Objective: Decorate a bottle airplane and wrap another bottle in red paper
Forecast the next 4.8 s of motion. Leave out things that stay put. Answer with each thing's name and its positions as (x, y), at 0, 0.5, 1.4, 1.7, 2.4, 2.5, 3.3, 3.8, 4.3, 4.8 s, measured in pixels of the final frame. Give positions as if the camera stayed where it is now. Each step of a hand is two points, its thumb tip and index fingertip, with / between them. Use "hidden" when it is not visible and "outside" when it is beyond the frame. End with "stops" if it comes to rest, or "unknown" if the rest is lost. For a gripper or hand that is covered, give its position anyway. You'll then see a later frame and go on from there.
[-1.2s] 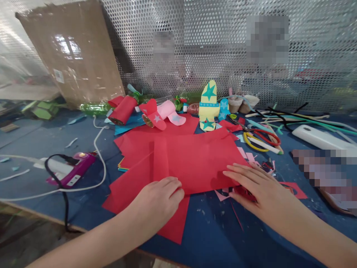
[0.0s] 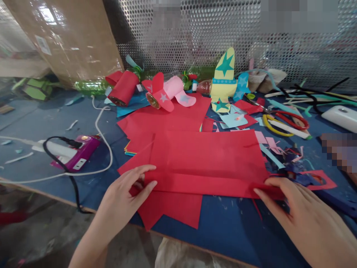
left hand: (154, 181)/(155, 170) (155, 182)/(155, 170) (154, 179)/(157, 175) (154, 180)/(158, 176) (152, 188)/(185, 185) (152, 190)/(188, 189) (195, 220)/(202, 192) (202, 232)/(208, 192) (204, 235)/(209, 194) (197, 209)/(206, 182)
right hand: (265, 197)/(266, 186) (260, 185)/(268, 175) unknown

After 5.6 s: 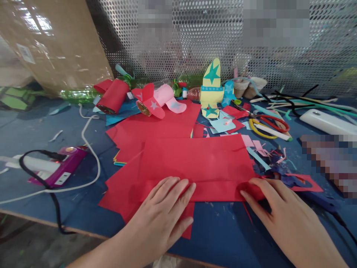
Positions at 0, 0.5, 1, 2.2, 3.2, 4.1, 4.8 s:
left hand: (188, 214)/(198, 189) (200, 234)/(213, 201) (201, 240)/(212, 200) (200, 239)/(212, 199) (199, 237)/(213, 201) (202, 238)/(213, 201) (199, 234)/(213, 201)
right hand: (249, 195)/(250, 183) (250, 196)/(250, 182) (251, 198)/(250, 185) (254, 200)/(248, 186) (259, 203)/(250, 187) (234, 227)/(221, 201) (273, 226)/(259, 200)

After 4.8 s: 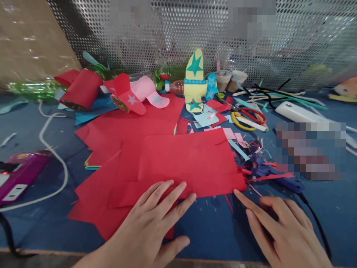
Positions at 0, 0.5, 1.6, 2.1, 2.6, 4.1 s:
red paper sheet with creased edges: (177, 164) (179, 165) (182, 170) (183, 171) (179, 171) (182, 171)
left hand: (182, 233)/(195, 198) (182, 234)/(195, 198) (122, 237)/(142, 212) (89, 235)/(116, 215) (166, 246)/(172, 210) (136, 207)/(139, 179)
right hand: (250, 215)/(238, 192) (233, 217)/(221, 190) unknown

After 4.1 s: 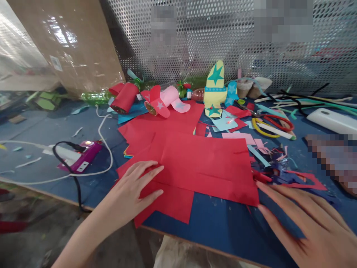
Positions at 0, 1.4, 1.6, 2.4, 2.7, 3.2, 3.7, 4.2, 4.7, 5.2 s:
red paper sheet with creased edges: (200, 165) (265, 135) (230, 111) (232, 104) (248, 119) (241, 116) (266, 101) (273, 97) (261, 105) (265, 129)
left hand: (160, 189)/(164, 167) (241, 128)/(238, 99) (226, 68)/(229, 17) (206, 110)/(202, 108) (222, 127)/(217, 123) (215, 122)/(212, 119) (195, 102)/(196, 104) (229, 129)/(197, 102) (205, 114)/(205, 105) (238, 155)/(245, 154)
right hand: (262, 216)/(247, 190) (273, 128)/(266, 128) (260, 136)/(254, 134) (264, 134)/(260, 116) (273, 127)/(266, 120) (268, 130)/(258, 124) (282, 125)/(275, 114) (287, 120)/(280, 114) (313, 110)/(318, 107) (247, 159)/(240, 156)

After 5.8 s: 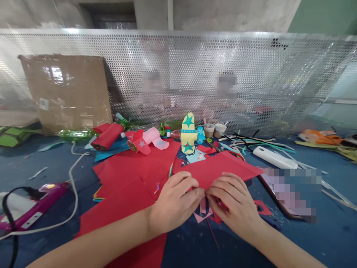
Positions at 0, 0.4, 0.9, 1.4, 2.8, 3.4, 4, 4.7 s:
left hand: (200, 191)/(204, 194) (203, 194)/(206, 199) (201, 193)/(205, 199) (199, 198)/(202, 202) (205, 196)/(208, 202) (202, 191)/(202, 199) (200, 187)/(201, 188) (202, 189)/(207, 190)
right hand: (210, 193)/(206, 194) (217, 191)/(214, 196) (215, 191)/(211, 196) (209, 195)/(206, 200) (215, 194)/(212, 200) (220, 186)/(219, 193) (221, 183)/(219, 189) (221, 184)/(219, 189)

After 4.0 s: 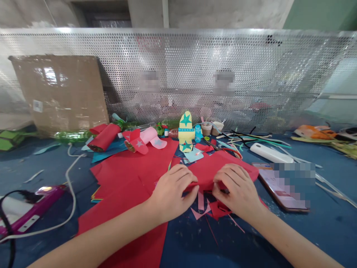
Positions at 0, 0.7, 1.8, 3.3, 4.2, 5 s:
red paper sheet with creased edges: (210, 168) (210, 172) (207, 172) (203, 163) (203, 178) (196, 164)
left hand: (198, 185)/(198, 186) (199, 186)/(204, 187) (200, 185)/(201, 185) (183, 158)/(182, 161) (195, 188)/(202, 183) (170, 157)/(180, 153)
right hand: (218, 179)/(216, 186) (218, 180)/(216, 186) (223, 173)/(220, 178) (253, 149)/(251, 151) (216, 180)/(209, 167) (236, 166)/(225, 155)

